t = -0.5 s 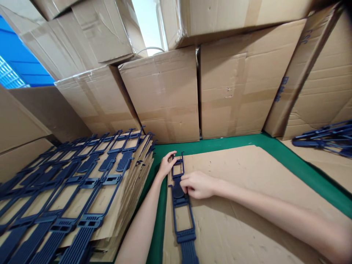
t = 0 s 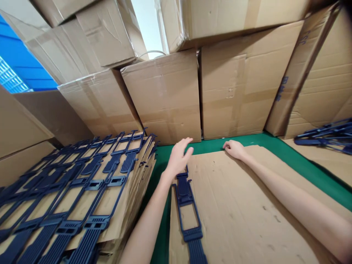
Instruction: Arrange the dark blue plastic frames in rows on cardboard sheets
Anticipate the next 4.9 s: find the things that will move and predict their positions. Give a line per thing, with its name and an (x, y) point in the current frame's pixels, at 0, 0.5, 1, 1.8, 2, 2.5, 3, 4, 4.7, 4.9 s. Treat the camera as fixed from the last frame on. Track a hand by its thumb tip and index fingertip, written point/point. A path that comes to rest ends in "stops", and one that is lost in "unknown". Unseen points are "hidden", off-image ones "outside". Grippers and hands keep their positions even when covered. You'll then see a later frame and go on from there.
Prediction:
stack of flat cardboard sheets: (242, 209) (245, 207) (251, 207) (253, 208) (259, 209) (259, 209) (243, 175) (242, 178) (247, 180) (247, 180)
short dark blue plastic frame: (181, 178) (181, 178) (181, 178) (181, 178) (181, 178) (181, 178) (181, 178) (181, 178) (187, 161) (186, 161)
left hand: (192, 151)/(193, 142) (217, 177)/(216, 164) (216, 176)/(214, 165) (218, 163)/(217, 147) (200, 185)/(193, 158) (165, 179)/(166, 172) (179, 156)/(180, 151) (180, 159)/(180, 153) (185, 188)/(186, 176) (181, 187)/(183, 172)
right hand: (228, 148)/(224, 149) (228, 148)/(224, 149) (228, 147)/(223, 148) (227, 147)/(225, 148) (231, 140)/(228, 139) (322, 165)/(306, 163) (291, 148)/(283, 146) (294, 154)/(286, 150) (293, 158)/(287, 153) (291, 158)/(285, 153)

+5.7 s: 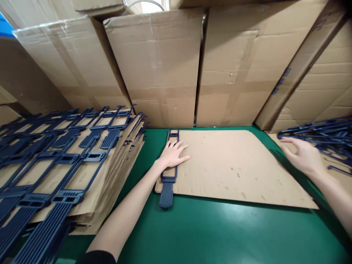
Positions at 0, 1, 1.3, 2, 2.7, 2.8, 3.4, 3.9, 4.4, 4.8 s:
short dark blue plastic frame: hidden hidden hidden hidden (201, 149) (200, 149) (211, 150) (206, 150) (202, 150) (200, 152)

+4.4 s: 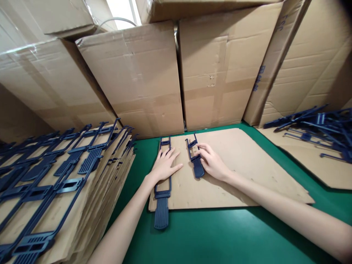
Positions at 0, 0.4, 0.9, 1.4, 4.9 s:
short dark blue plastic frame: (195, 157) (193, 159) (187, 156) (181, 154) (180, 152)
right hand: (203, 159)/(196, 158) (201, 158)/(198, 160) (193, 173)/(187, 165) (193, 177)/(184, 162) (305, 98)/(298, 99)

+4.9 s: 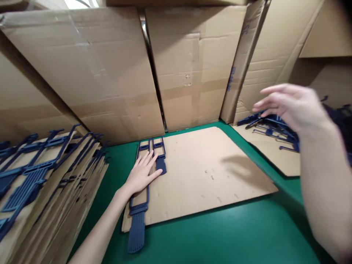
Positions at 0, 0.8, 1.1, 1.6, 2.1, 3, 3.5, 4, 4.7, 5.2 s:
long dark blue plastic frame: hidden (264, 131) (270, 123) (218, 125) (171, 212) (166, 205) (177, 203) (189, 183) (183, 201) (169, 209)
left hand: (162, 170)/(158, 154) (157, 170)/(158, 152) (159, 170)/(159, 152) (161, 171)/(158, 154) (157, 167)/(158, 156) (157, 166)/(158, 156) (156, 165)/(158, 155) (157, 166)/(157, 155) (149, 166)/(153, 158) (150, 171)/(154, 161)
right hand: (267, 100)/(262, 101) (250, 119)/(253, 116) (271, 99)/(273, 99) (234, 155)/(226, 143) outside/(177, 244) (162, 184)/(159, 175) (178, 175)/(178, 171) (189, 154)/(187, 153) (175, 174)/(174, 175) (164, 184)/(164, 182)

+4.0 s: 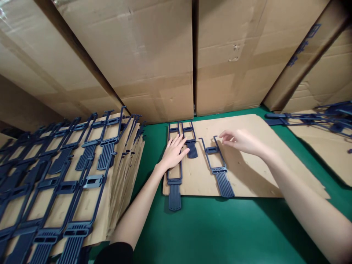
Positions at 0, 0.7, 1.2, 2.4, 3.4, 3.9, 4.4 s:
long dark blue plastic frame: (218, 168) (213, 182) (199, 186) (195, 177) stops
short dark blue plastic frame: hidden hidden hidden hidden (289, 123) (294, 123) (308, 125)
left hand: (189, 149)/(188, 138) (183, 148)/(185, 141) (182, 152)/(185, 143) (197, 157)/(198, 142) (194, 154)/(198, 140) unknown
right hand: (223, 142)/(219, 140) (207, 159)/(206, 159) (196, 166)/(196, 164) (315, 115)/(330, 113) (289, 126)/(287, 122) (295, 126)/(288, 123) (311, 132)/(299, 131)

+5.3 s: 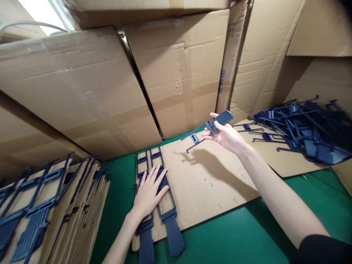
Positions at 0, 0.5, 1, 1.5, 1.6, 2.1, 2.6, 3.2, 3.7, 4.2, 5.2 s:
short dark blue plastic frame: (211, 127) (187, 146) (181, 164) (174, 161) stops
long dark blue plastic frame: hidden hidden hidden hidden hidden (265, 147) (265, 147) (265, 147) (273, 143) (277, 140) hidden
right hand: (213, 123)/(211, 117) (186, 155)/(186, 145) (186, 174)/(181, 168) (176, 176)/(173, 166) (175, 176)/(173, 166) (174, 177)/(172, 166) (175, 178)/(171, 167) (183, 163)/(181, 151) unknown

